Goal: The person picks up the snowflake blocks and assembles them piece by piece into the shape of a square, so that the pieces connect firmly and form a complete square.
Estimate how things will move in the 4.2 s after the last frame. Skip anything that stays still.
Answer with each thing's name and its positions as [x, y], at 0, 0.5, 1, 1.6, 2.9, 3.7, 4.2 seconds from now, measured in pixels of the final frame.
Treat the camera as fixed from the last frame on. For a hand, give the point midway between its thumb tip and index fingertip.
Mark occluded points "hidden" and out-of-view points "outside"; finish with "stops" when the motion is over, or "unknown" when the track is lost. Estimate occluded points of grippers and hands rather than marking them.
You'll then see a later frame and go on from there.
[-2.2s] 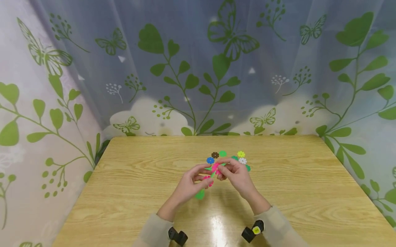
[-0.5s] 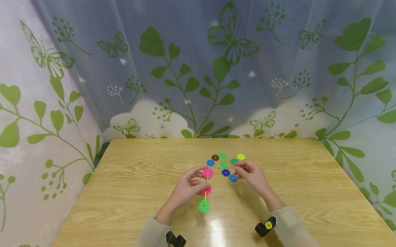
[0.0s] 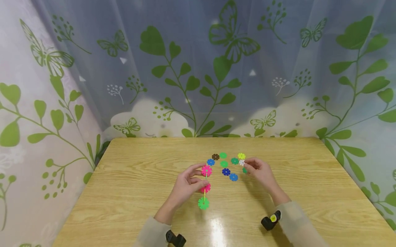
dark green snowflake block: [245, 170] [245, 170] [246, 170] [246, 171] [232, 168] [218, 167] [218, 166]
right hand: [242, 161] [246, 164] [245, 167] [245, 168] [232, 166] [220, 165] [219, 165]

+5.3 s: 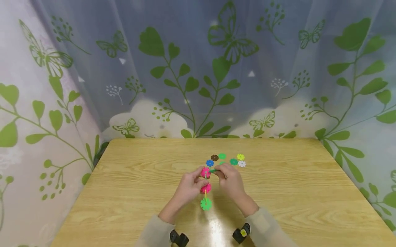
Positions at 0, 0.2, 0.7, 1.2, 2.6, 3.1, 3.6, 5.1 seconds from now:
blue snowflake block: [233, 178] [233, 178] [233, 178] [233, 178] [233, 178] [233, 178] [232, 177] [218, 170]
left hand: [206, 170] [206, 170] [207, 168] [207, 166] [206, 164] [203, 163] stops
right hand: [213, 169] [213, 169] [212, 168] [214, 169] [214, 171] [231, 165] [231, 173] [219, 166]

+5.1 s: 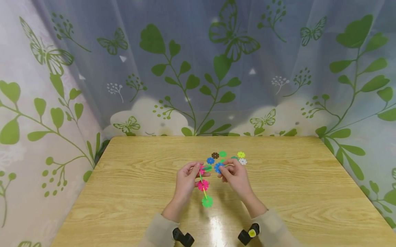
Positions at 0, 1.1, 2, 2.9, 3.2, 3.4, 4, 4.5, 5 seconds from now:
chain of pink, green and yellow snowflake blocks: [204, 185] [204, 186] [202, 189] [209, 193] [210, 195] [209, 195] [206, 192] stops
blue snowflake block: [219, 167] [212, 168] [210, 169] [210, 171] [211, 171] [210, 172] [206, 169] stops
left hand: [202, 161] [206, 162] [206, 165] [210, 168] [210, 169] [208, 169] [204, 167] stops
right hand: [219, 164] [213, 164] [211, 166] [212, 166] [212, 166] [215, 164] [235, 160] [243, 156] [242, 157]

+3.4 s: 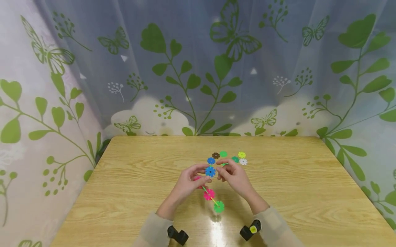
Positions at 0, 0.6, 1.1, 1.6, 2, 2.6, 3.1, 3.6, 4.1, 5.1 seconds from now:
chain of pink, green and yellow snowflake blocks: [210, 195] [207, 192] [205, 192] [204, 191] [204, 192] [203, 190] [200, 189] [201, 190] [198, 192] [199, 195]
blue snowflake block: [210, 172] [207, 169] [204, 169] [204, 168] [205, 168] [204, 167] [204, 166] [207, 168] [207, 170] [208, 173]
white snowflake block: [244, 162] [244, 162] [244, 162] [242, 162] [242, 162] [242, 161] [235, 161] [223, 163] [217, 166] [215, 167]
left hand: [209, 169] [205, 167] [203, 166] [203, 166] [203, 166] [202, 164] [202, 162] [203, 162] [204, 164] [207, 165]
right hand: [216, 164] [235, 160] [244, 156] [243, 157] [241, 159] [243, 160] [236, 159] [225, 161] [218, 164] [216, 166]

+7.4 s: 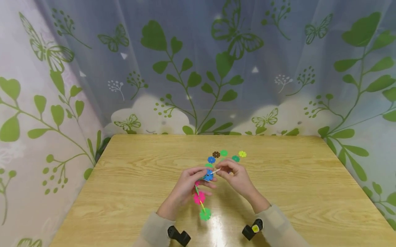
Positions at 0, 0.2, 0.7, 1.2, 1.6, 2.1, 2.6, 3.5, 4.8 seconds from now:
blue snowflake block: [209, 176] [209, 175] [205, 171] stops
white snowflake block: [215, 172] [215, 171] [211, 167] [210, 165] stops
yellow snowflake block: [243, 154] [243, 154] [243, 154] [243, 154] [242, 155] [242, 155] [243, 155] [240, 157] [218, 161]
left hand: [211, 167] [210, 167] [206, 164] stops
right hand: [217, 167] [222, 164] [236, 158] [241, 154] [242, 152] [241, 152] [242, 153] [240, 153] [220, 156]

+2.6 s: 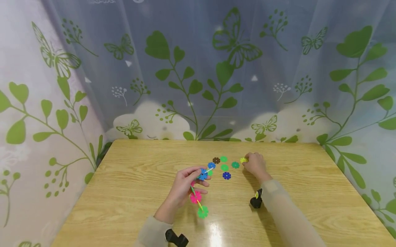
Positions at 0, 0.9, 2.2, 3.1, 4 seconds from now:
chain of pink, green and yellow snowflake blocks: [196, 197] [196, 197] [199, 197] [197, 203] [214, 204]
blue snowflake block: [203, 174] [203, 174] [204, 174] [202, 180] [208, 182]
yellow snowflake block: [243, 160] [240, 161] [219, 164] [212, 170] [215, 168]
right hand: [242, 158] [240, 158] [220, 161] [213, 167] [216, 164]

